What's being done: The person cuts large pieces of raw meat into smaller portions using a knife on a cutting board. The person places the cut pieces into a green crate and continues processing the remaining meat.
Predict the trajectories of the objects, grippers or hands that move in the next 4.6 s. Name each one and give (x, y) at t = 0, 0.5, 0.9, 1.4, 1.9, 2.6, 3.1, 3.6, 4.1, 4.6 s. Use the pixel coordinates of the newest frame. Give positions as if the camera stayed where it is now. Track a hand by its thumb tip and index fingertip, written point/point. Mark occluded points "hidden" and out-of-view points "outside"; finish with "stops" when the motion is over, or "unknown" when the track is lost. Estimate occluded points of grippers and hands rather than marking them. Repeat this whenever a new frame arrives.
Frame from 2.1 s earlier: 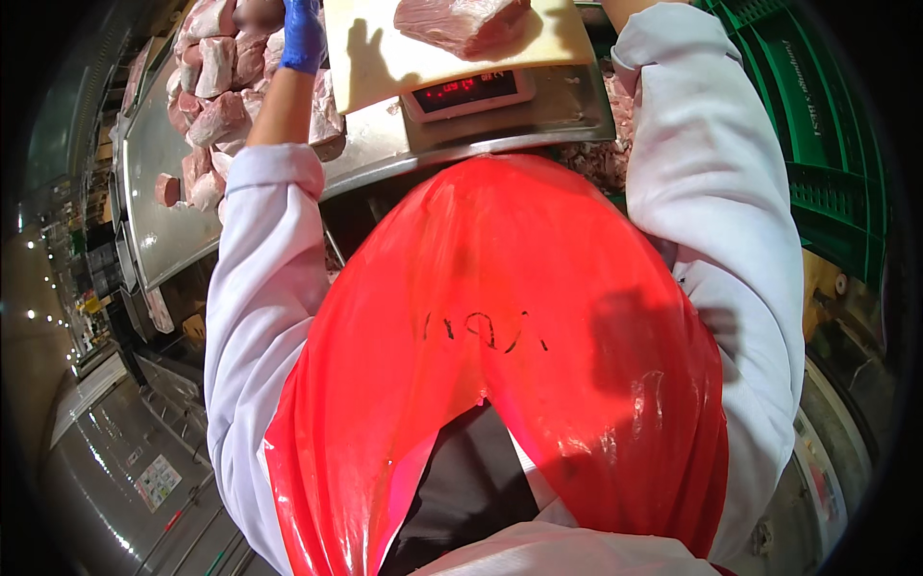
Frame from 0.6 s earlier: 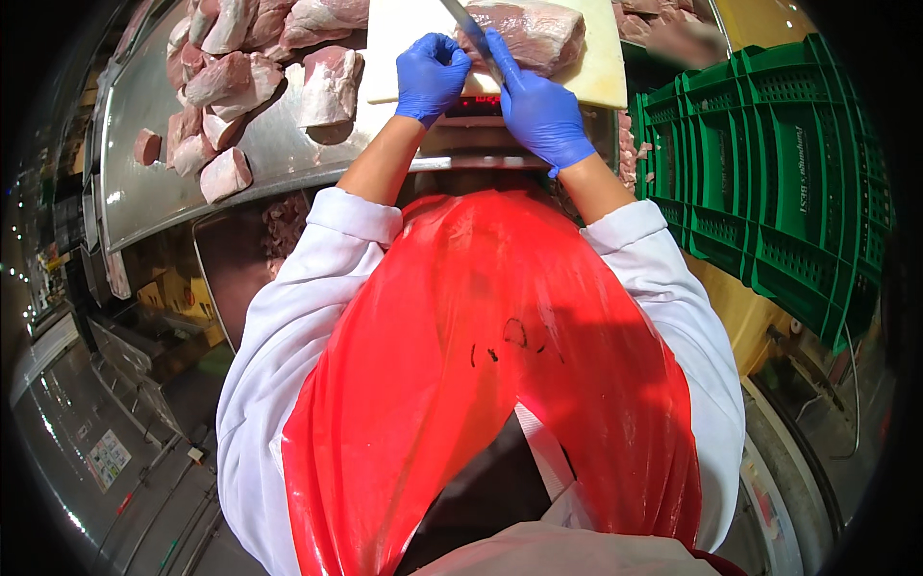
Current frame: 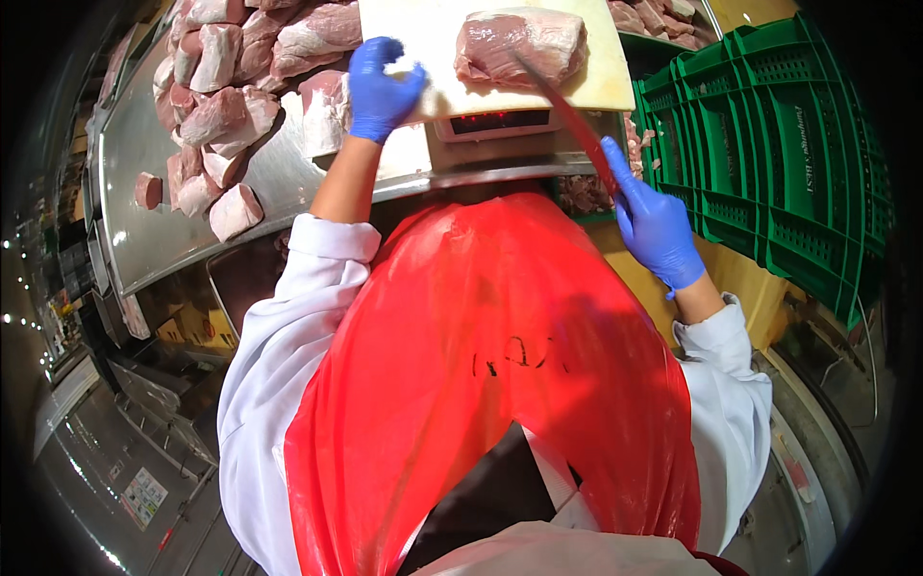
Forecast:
large knife with black handle: (580, 130) (492, 83) (532, 102) (499, 111) (552, 153) (479, 44) (485, 109) (491, 80) (541, 135) (650, 148)
thin strip of raw meat: hidden (462, 72) (440, 59) (447, 60) (447, 60) (449, 54) (451, 63) (460, 65) (476, 69) (221, 211)
left hand: (418, 61)/(403, 52) (456, 84)/(458, 68) (415, 61)/(421, 50) (409, 48)/(405, 30) (461, 39)/(448, 42) (462, 44)/(453, 48) (448, 27)/(439, 21) (448, 52)/(442, 48) (465, 75)/(463, 55) (218, 211)/(221, 199)
right hand: (619, 192)/(600, 137) (543, 151)/(508, 88) (539, 171)/(545, 117) (496, 182)/(507, 124) (527, 228)/(561, 178) (474, 75)/(498, 56) (485, 165)/(504, 87) (518, 163)/(501, 87) (585, 226)/(557, 152) (655, 206)/(671, 150)

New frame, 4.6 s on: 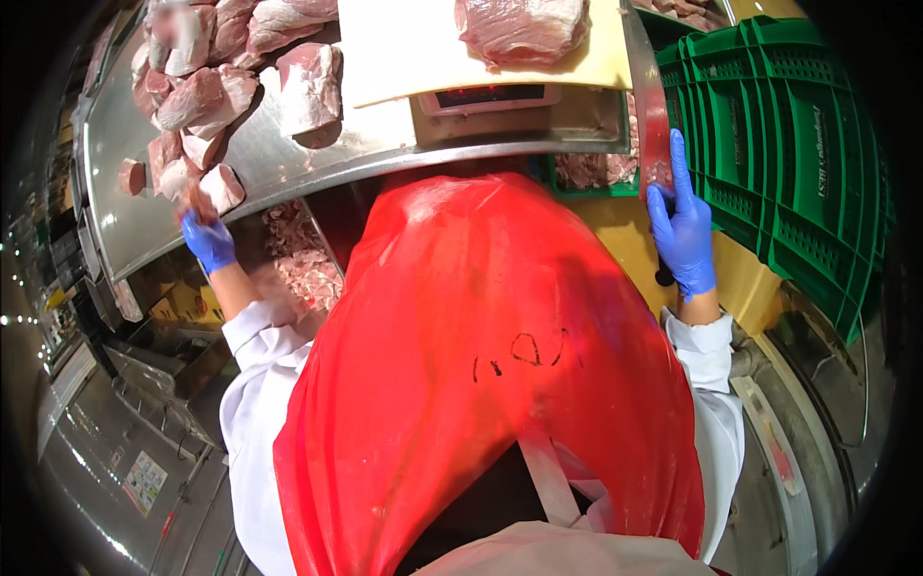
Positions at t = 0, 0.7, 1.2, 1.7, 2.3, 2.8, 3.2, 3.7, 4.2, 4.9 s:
large knife with black handle: (653, 130) (696, 179) (697, 202) (645, 113) (663, 122) outside outside (408, 13) (366, 24) outside
lean pink chunk of raw meat: (521, 27) outside hidden hidden hidden hidden hidden hidden hidden hidden
raw meat chunk with white fat cap: (310, 89) (310, 89) (310, 89) (265, 108) outside (453, 1) stops
left hand: (193, 202)/(196, 189) (568, 5)/outside (274, 29)/(257, 20) (267, 104)/(260, 102) (463, 21)/outside outside (396, 24)/(367, 34) (430, 43)/(424, 48) (425, 51)/(421, 56) (345, 51)/(336, 53)
right hand: (655, 192)/(676, 134) (673, 227)/(712, 192) (674, 234)/(715, 207) (633, 160)/(669, 108) (635, 175)/(684, 135) (519, 49)/(537, 13) outside (487, 43)/(434, 11) (456, 42)/(390, 15) (485, 55)/outside

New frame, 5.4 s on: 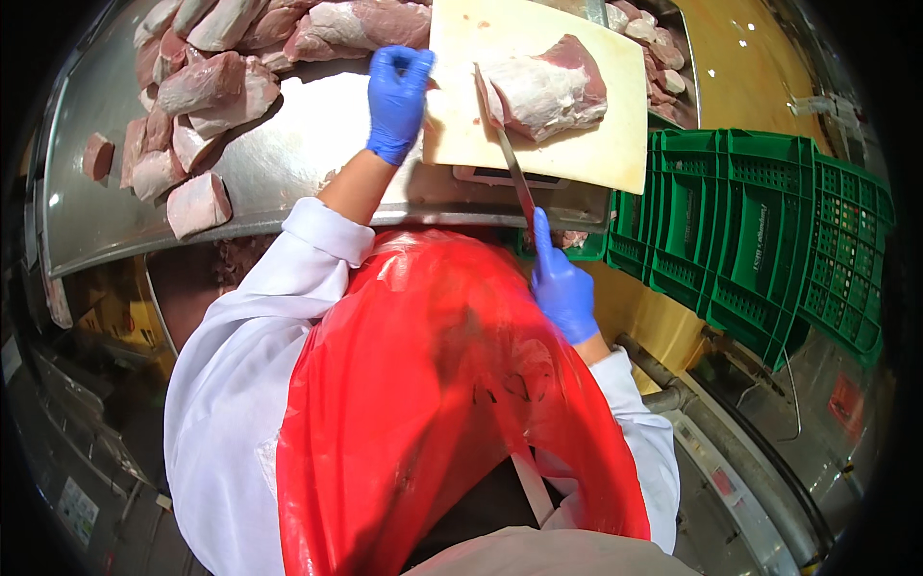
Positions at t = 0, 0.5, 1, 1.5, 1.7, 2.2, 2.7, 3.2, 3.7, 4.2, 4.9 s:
large knife with black handle: (518, 176) (548, 77) (508, 72) (508, 194) (526, 66) (531, 222) (627, 206) (610, 87) (581, 102) (516, 82) (584, 113)
raw meat chunk with white fat cap: (545, 92) (545, 92) (545, 92) (545, 92) (545, 92) (545, 92) (545, 92) (552, 86) (588, 96) stops
thin slice of raw meat: hidden (492, 100) (491, 108) (478, 87) (498, 91) (301, 82) hidden hidden hidden hidden hidden
left hand: (429, 57)/(420, 57) (482, 91)/(468, 83) (485, 104)/(478, 94) (454, 85)/(445, 62) (488, 90)/(480, 71) (291, 88)/(305, 72) (229, 202)/(209, 185) (556, 197)/(559, 154) (519, 112)/(523, 102) (518, 116)/(511, 104) (527, 96)/(539, 70)
right hand: (544, 263)/(542, 212) (531, 106)/(576, 70) (491, 147)/(528, 95) (502, 267)/(532, 197) (510, 88)/(548, 62) (535, 289)/(554, 237) (610, 238)/(643, 207) (606, 41)/(597, 17) (584, 138)/(602, 99) (558, 136)/(536, 92) (577, 149)/(607, 105)

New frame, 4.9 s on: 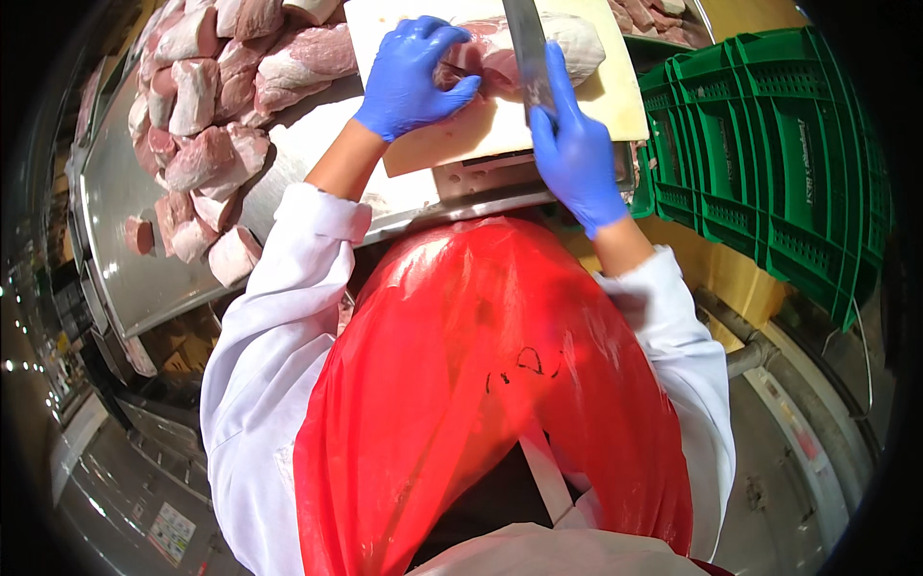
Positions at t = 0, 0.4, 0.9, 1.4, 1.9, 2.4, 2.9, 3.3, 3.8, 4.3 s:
large knife with black handle: (532, 69) (495, 39) (538, 175) (565, 60) (502, 30) (542, 148) (650, 152) (494, 56) (548, 136) (670, 137)
ragged slice of raw meat: (459, 72) (463, 98) (458, 102) (458, 102) (458, 94) (452, 83) (452, 55) (430, 103) (286, 169) (196, 239)
left hand: (470, 74)/(467, 42) (466, 58)/(461, 53) (417, 20)/(405, 19) (477, 30)/(484, 11) (477, 37)/(467, 35) (433, 29)/(423, 26) (465, 66)/(450, 37) (438, 111)/(420, 82) (299, 174)/(271, 169) (197, 247)/(163, 248)
right hand: (543, 112)/(553, 50) (507, 103)/(512, 39) (558, 257)/(568, 194) (554, 70)/(594, 29) (483, 37)/(524, 23) (592, 254)/(565, 175) (642, 201)/(670, 152) (520, 102)/(509, 42) (606, 174)/(573, 133) (669, 171)/(690, 120)

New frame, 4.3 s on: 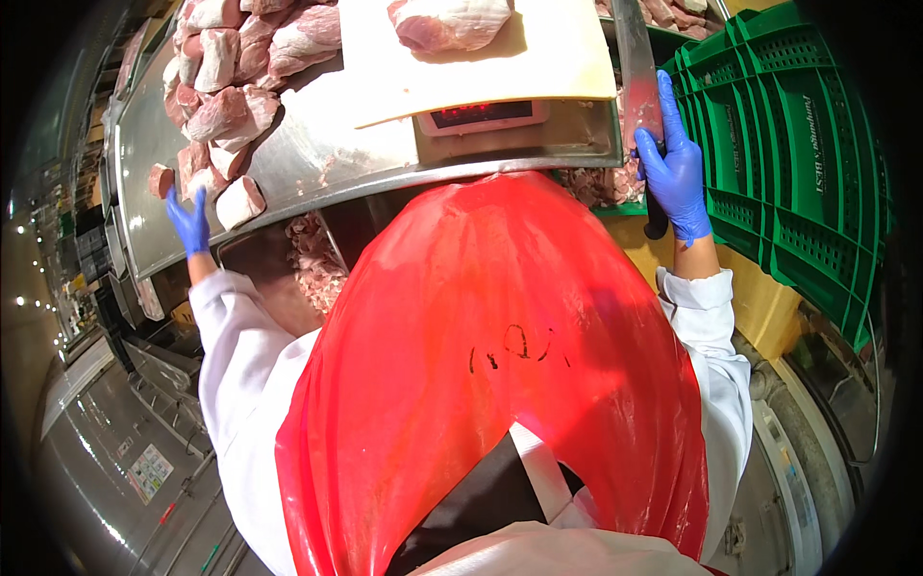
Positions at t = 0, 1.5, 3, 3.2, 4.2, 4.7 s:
large knife with black handle: (640, 94) (516, 119) (620, 89) (615, 70) (639, 134) (654, 120)
raw meat chunk with white fat cap: (450, 22) (450, 22) (450, 22) (450, 22) (487, 31) (501, 0)
left hand: (201, 189)/(172, 188) (416, 44)/(399, 36) (261, 199)/(250, 198) (296, 134)/(278, 124) outside (491, 8)/outside
right hand: (641, 132)/(662, 76) (571, 183)/(545, 117) (646, 156)/(646, 102) (621, 128)/(635, 72) (622, 158)/(660, 120) (633, 148)/(672, 113)

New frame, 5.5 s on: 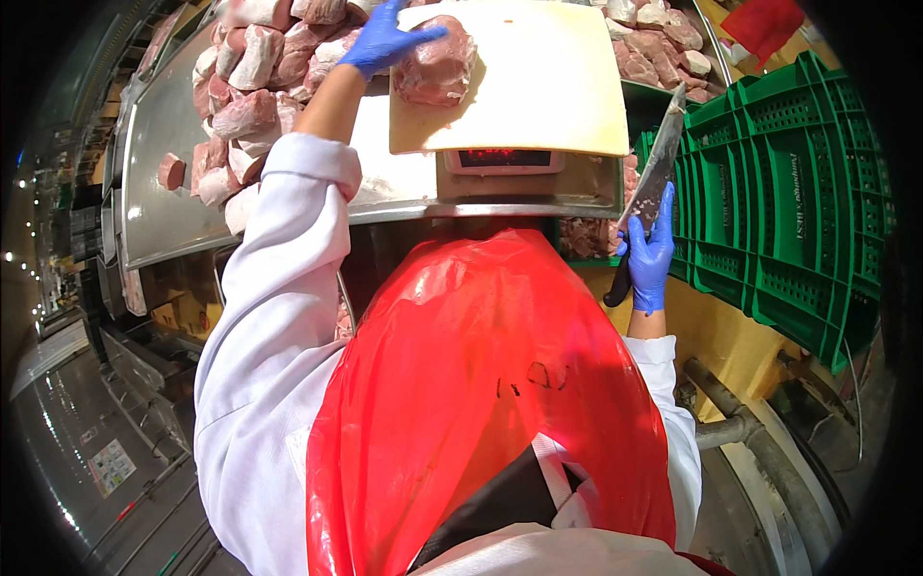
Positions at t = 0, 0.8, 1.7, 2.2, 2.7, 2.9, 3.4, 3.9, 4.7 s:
large knife with black handle: (652, 184) (534, 78) (504, 203) (692, 230) (635, 221) (650, 228) (603, 114) (482, 103) (492, 120)
raw meat chunk with white fat cap: (436, 62) (491, 82) (488, 82) (481, 76) (482, 92) (508, 74) (497, 84) stops
tiny scrap of raw meat: hidden hidden (537, 104) (810, 149) hidden hidden hidden hidden hidden
left hand: (435, 29)/outside (461, 86)/(455, 50) (453, 102)/(444, 64) (449, 99)/(461, 62) (466, 84)/(521, 100) (512, 103)/(502, 61) (488, 71)/(480, 36) (375, 39)/(362, 10) (450, 83)/(444, 77)
right hand: (631, 220)/(666, 186) (527, 111)/(554, 59) (480, 249)/(512, 209) (643, 235)/(711, 237) (619, 252)/(643, 229) (632, 258)/(658, 239) (579, 155)/(607, 129) (477, 134)/(508, 87) (477, 146)/(518, 101)

